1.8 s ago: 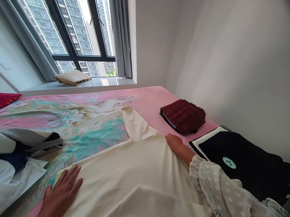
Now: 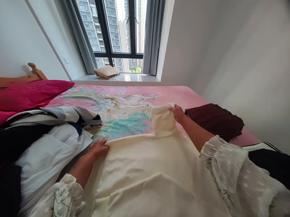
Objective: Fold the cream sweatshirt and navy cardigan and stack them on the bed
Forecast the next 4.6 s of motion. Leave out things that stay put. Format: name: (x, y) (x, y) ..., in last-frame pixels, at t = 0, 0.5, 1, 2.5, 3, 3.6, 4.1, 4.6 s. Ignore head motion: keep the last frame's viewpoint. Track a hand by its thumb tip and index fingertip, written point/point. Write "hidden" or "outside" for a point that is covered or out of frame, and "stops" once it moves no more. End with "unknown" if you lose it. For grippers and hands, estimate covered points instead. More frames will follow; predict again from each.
cream sweatshirt: (152, 172) (157, 210) (156, 201) outside (166, 199) (163, 213) (157, 208) (159, 207)
left hand: (107, 147)/(109, 143) (93, 190)/(101, 185) (91, 197)/(99, 189) outside outside/(188, 216) outside (94, 190)/(102, 183) (99, 190)/(111, 180)
right hand: (168, 108)/(167, 106) (213, 179)/(204, 177) unknown

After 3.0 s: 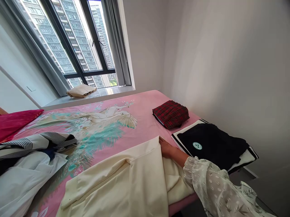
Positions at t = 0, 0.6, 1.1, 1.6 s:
cream sweatshirt: (127, 184) (126, 196) stops
left hand: (134, 212)/(134, 186) outside (67, 202)/(76, 195) (73, 200)/(86, 189)
right hand: (155, 153)/(150, 145) (151, 155)/(149, 151) (132, 173)/(132, 163) (127, 169)/(128, 163)

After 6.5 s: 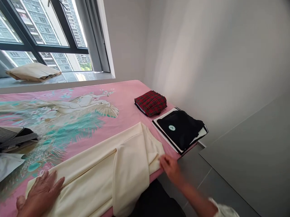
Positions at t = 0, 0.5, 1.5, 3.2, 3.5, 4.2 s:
cream sweatshirt: (104, 175) (106, 182) (106, 185) (102, 185) (101, 184) (106, 177)
right hand: (160, 158)/(159, 163) (140, 202)/(137, 196) (158, 187)/(156, 180) (132, 150)/(128, 148) (136, 145)/(133, 146) (136, 141)/(134, 138)

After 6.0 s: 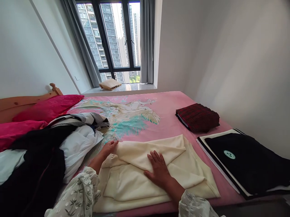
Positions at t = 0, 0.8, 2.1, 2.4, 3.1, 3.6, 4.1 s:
left hand: (119, 143)/(118, 147) (111, 158)/(111, 157) (114, 149)/(113, 147) (144, 173)/(151, 162) (155, 171)/(159, 164) (151, 164)/(146, 152) (122, 151)/(123, 150)
right hand: (147, 172)/(148, 156) (171, 163)/(166, 155) (172, 137)/(174, 139) (181, 139)/(178, 136) (187, 141)/(183, 138) (177, 148)/(175, 142) (178, 142)/(177, 143)

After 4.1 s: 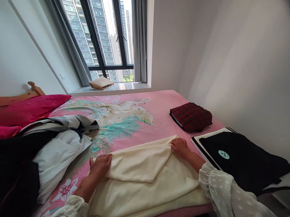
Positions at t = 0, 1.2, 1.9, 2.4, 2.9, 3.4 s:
cream sweatshirt: (145, 177) (143, 175) (145, 174) (142, 180) (145, 182) (147, 184)
left hand: (112, 158)/(114, 156) (142, 179)/(157, 168) (143, 163)/(148, 157) (118, 169)/(118, 161) (88, 173)/(90, 167) (85, 207)/(81, 208)
right hand: (173, 144)/(172, 146) (176, 150)/(170, 146) (160, 154)/(155, 149) (169, 149)/(170, 141) (153, 164)/(152, 153) (152, 163)/(152, 153)

